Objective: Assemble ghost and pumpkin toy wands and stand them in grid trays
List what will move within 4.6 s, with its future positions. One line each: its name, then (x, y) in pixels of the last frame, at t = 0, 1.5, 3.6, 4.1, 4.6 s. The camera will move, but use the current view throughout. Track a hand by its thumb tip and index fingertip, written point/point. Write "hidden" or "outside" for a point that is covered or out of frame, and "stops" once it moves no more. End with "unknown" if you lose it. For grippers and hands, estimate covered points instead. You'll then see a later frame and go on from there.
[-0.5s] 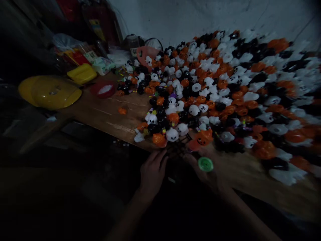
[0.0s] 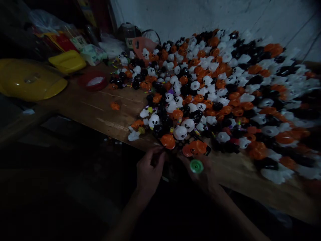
wand stick with green cap: (197, 166) (195, 165) hidden hidden (248, 162)
orange pumpkin wand: (157, 98) (157, 98) (157, 98) (157, 98) (124, 76)
orange pumpkin wand with red collar: (198, 148) (196, 149) (181, 149) stops
left hand: (163, 156)/(163, 150) (165, 152)/(168, 139) (145, 104)/(145, 105) (138, 99)/(137, 99) (140, 96)/(132, 97)

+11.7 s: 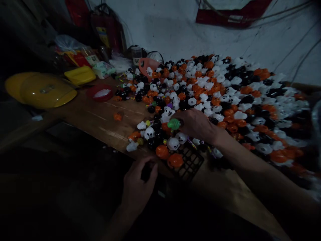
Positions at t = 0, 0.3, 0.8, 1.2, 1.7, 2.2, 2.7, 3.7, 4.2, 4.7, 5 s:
wand stick with green cap: (174, 125) (204, 153) (184, 157) (183, 156) (174, 155) (180, 156) (179, 144) (175, 137) (176, 122) (178, 122) (194, 153)
left hand: (154, 167)/(153, 160) (155, 164)/(153, 154) (161, 160)/(162, 149) (161, 146)/(158, 134) (170, 142)/(166, 134) unknown
right hand: (183, 124)/(175, 121) (195, 152)/(193, 157) (177, 153)/(175, 149) (177, 154)/(172, 145) (174, 155)/(167, 147) (179, 155)/(172, 147) (175, 142)/(174, 142) (181, 134)/(173, 126) (182, 120)/(183, 122) (183, 122)/(181, 121) (192, 155)/(190, 155)

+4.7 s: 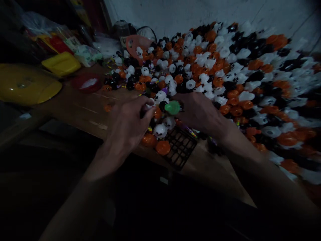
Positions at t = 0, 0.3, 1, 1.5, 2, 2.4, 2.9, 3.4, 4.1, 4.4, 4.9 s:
wand stick with green cap: (173, 108) (192, 142) (186, 139) (199, 142) (205, 115) (194, 116) (214, 136) (201, 154) (203, 164) stops
white ghost head: hidden hidden hidden hidden hidden hidden (200, 147) (191, 153) (198, 163) (199, 164) (194, 167)
left hand: (151, 111)/(151, 107) (146, 167)/(147, 160) (158, 156)/(159, 153) (157, 167)/(155, 163) (197, 173)/(203, 169) (199, 147)/(199, 140) (201, 139)/(204, 136) (189, 141)/(195, 151) (197, 148)/(202, 161) (194, 148)/(199, 158) (210, 171)/(207, 165)
right hand: (178, 108)/(176, 106) (189, 144)/(187, 143) (192, 148)/(186, 145) (206, 152)/(199, 149) (207, 120)/(206, 121) (199, 120)/(197, 112) (211, 143)/(205, 141) (213, 163)/(209, 162) (217, 172)/(207, 168) (220, 177)/(204, 162) (222, 164)/(213, 166)

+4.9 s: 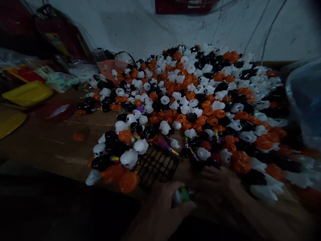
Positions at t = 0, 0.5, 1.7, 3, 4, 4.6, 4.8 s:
wand stick with green cap: (184, 195) (168, 194) (79, 181) (98, 143) (132, 187) (174, 170) (167, 168)
white ghost head: (176, 199) hidden hidden hidden hidden (160, 170) (159, 161)
wand stick with purple cap: (165, 145) (163, 143) (140, 169) (155, 166) hidden hidden hidden
left hand: (192, 202)/(191, 192) (174, 195)/(171, 193) (111, 172)/(105, 158) (121, 142)/(120, 135) (125, 172)/(143, 168) (131, 170)/(139, 174) (133, 173)/(142, 166)
right hand: (203, 192)/(194, 195) (169, 149)/(170, 148) (147, 170)/(139, 165) (170, 165)/(164, 159) (157, 178)/(146, 161) (184, 172)/(175, 165) (173, 179)/(170, 176)

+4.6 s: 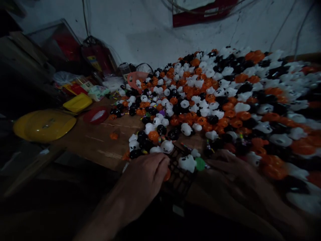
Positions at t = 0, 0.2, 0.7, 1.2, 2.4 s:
wand stick with green cap: (200, 164) (192, 163) (188, 170) (179, 159) (174, 158)
white ghost head: (187, 163) (184, 156) (185, 159) (182, 151) (179, 150)
left hand: (166, 159)/(170, 164) (167, 162)/(172, 158) (167, 160)/(171, 152) (167, 161)/(166, 156) (164, 161)/(163, 154)
right hand: (210, 166)/(201, 159) (198, 172)/(195, 170) (186, 169)/(186, 163) (179, 163)/(175, 164) (173, 165)/(170, 164)

